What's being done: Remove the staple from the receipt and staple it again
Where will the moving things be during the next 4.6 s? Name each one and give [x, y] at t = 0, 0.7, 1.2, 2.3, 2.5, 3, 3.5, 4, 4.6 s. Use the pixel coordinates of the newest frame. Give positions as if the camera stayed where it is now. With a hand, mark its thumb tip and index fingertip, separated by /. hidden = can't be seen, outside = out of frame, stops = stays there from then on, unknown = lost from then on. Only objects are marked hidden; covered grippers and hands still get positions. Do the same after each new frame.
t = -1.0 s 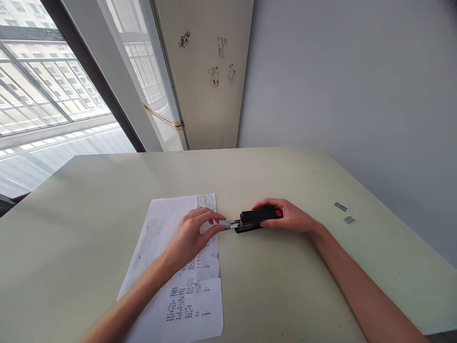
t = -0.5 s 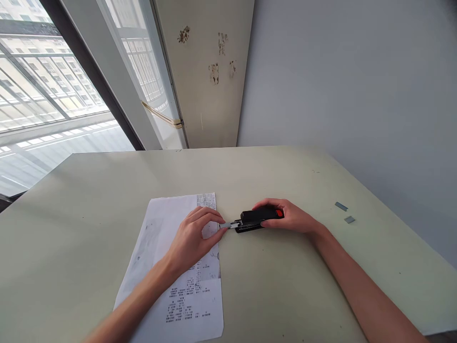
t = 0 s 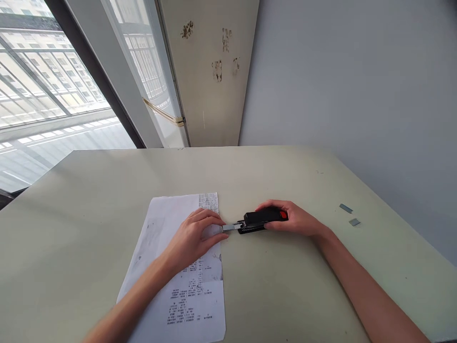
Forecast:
black stapler with red button: [263, 218] [263, 221] [252, 238] [251, 236] [252, 232] [251, 231] [254, 231] [252, 232] [239, 238]
white paper with attached receipts: [180, 267] [180, 267] [180, 267] [176, 271] [168, 281] [170, 290] [183, 291] [192, 307] [189, 315]
left hand: [227, 235]/[227, 227] [225, 240]/[229, 237] [237, 253]/[230, 248] [184, 194]/[178, 199] [186, 198]/[178, 204] [193, 206]/[188, 211] [194, 204]/[190, 210] [194, 230]/[198, 221] [220, 294]/[230, 262]
right hand: [265, 226]/[257, 215] [265, 229]/[257, 216] [253, 250]/[246, 233] [249, 244]/[250, 231] [250, 239]/[251, 227] [248, 238]/[251, 227] [249, 237]/[251, 227] [256, 217]/[252, 219] [227, 216]/[223, 218]

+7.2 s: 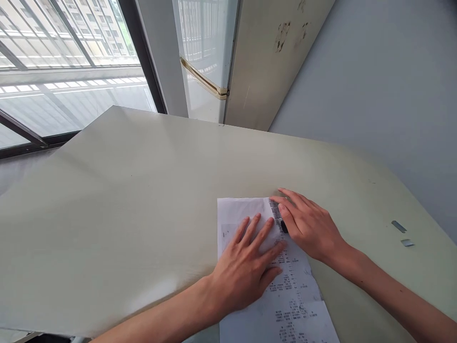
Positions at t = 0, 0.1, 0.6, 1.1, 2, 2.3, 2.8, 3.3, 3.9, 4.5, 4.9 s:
black stapler with red button: [284, 227] [284, 227] [329, 221] [297, 223] [307, 207] stops
white paper with attached receipts: [266, 274] [266, 274] [266, 274] [266, 274] [251, 257] [250, 253] [249, 259] [251, 265] [267, 273] [251, 256] [254, 249]
left hand: [275, 269]/[287, 244] [275, 268]/[286, 243] [275, 266]/[290, 239] [260, 266]/[272, 241] [219, 191]/[205, 191] [218, 191]/[205, 192] [216, 190]/[207, 191] [209, 187]/[204, 179] [225, 227]/[215, 224] [216, 191]/[200, 208] [222, 183]/[209, 201]
right hand: [284, 207]/[271, 200] [282, 207]/[270, 197] [277, 207]/[266, 190] [297, 223]/[285, 209] [308, 210]/[307, 198] stops

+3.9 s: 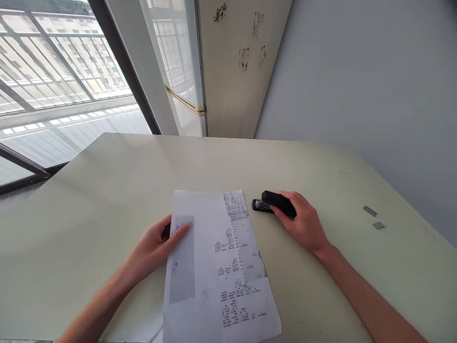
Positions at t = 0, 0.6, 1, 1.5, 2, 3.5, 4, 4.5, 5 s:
white paper with attached receipts: [216, 261] [205, 249] [209, 243] [217, 245] [212, 248] [213, 252] [215, 251] [209, 250] [200, 253]
left hand: [190, 228]/[188, 228] [184, 198]/[173, 214] [188, 190]/[183, 208] [200, 201]/[191, 213] [197, 205]/[191, 218] [201, 205]/[194, 218] [198, 204]/[190, 218] [189, 206]/[181, 188] [183, 221]/[190, 210]

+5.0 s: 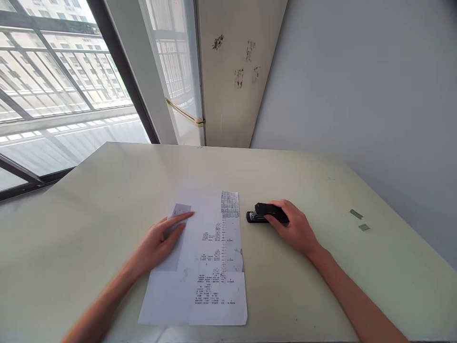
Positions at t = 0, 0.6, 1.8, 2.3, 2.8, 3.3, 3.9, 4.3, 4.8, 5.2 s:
black stapler with red button: [268, 213] [267, 214] [270, 206] [285, 194] [287, 194] [283, 196] [264, 199] [206, 172] [196, 167] [198, 163]
white paper with attached receipts: [201, 255] [178, 254] [188, 259] [284, 224] [321, 225] [319, 229] stops
left hand: [185, 225]/[191, 216] [154, 227]/[156, 214] [169, 268]/[177, 233] [277, 225]/[277, 206] [295, 227]/[296, 226] [300, 231]/[295, 230] [229, 215]/[232, 218] [175, 190]/[182, 193] [179, 193]/[187, 195] [185, 197]/[190, 200]
right hand: [267, 216]/[267, 208] [266, 216]/[267, 209] [268, 211]/[273, 205] [287, 199]/[291, 193] [288, 198]/[291, 192] [284, 200]/[288, 193] [260, 203]/[266, 196] [203, 178]/[207, 170] [195, 171]/[197, 163] [241, 195]/[238, 181]

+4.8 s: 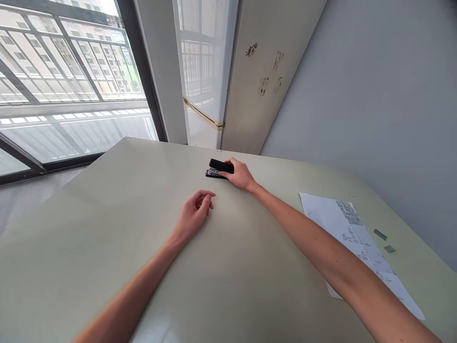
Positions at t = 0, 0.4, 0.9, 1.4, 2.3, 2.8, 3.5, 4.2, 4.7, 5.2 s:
white paper with attached receipts: [348, 248] [348, 248] [348, 248] [348, 248] [348, 248] [348, 248] [337, 240] [264, 253] [239, 251] [219, 248]
short strip of staples: [390, 249] [390, 249] [390, 249] [390, 249] [390, 249] [390, 249] [366, 239] [288, 237] [237, 220] [237, 220]
left hand: [212, 195]/[215, 197] [218, 199]/[219, 202] [223, 196]/[220, 198] [224, 195]/[221, 198] [220, 195]/[217, 199] [218, 196]/[215, 200] [219, 197]/[217, 200] [221, 200]/[219, 201] [225, 222]/[225, 195] [213, 211]/[213, 189]
right hand: [220, 172]/[223, 165] [273, 202]/[269, 187] [339, 252]/[334, 231] [338, 251]/[333, 230] [338, 252]/[333, 232] [364, 249]/[367, 231] [373, 246]/[379, 235] [300, 255]/[289, 228] [287, 243]/[277, 229] [286, 206]/[280, 206]

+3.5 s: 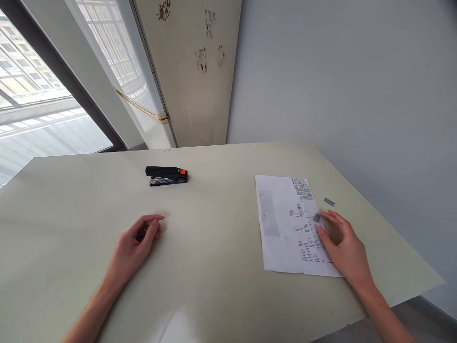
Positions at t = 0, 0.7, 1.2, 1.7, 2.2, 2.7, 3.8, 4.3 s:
black stapler with red button: [167, 175] [167, 175] [167, 175] [167, 175] [167, 175] [170, 178] [247, 228] [241, 230]
white paper with attached receipts: [293, 225] [217, 269] [188, 279] [162, 285] [158, 263] stops
short strip of staples: [316, 217] [240, 244] [182, 244] [182, 244] [182, 244] [182, 244] [182, 244] hidden
left hand: [158, 222]/[162, 223] [161, 226]/[164, 223] [171, 249]/[168, 216] [156, 239]/[154, 212] [151, 222]/[144, 205] [171, 180]/[168, 169] [250, 236]/[245, 225] [220, 244]/[217, 231]
right hand: [320, 226]/[325, 212] [251, 261]/[238, 237] [235, 256]/[224, 244] [234, 212]/[231, 211] [234, 214]/[230, 214] [234, 214]/[230, 214] [253, 199]/[252, 199] [248, 201]/[245, 203]

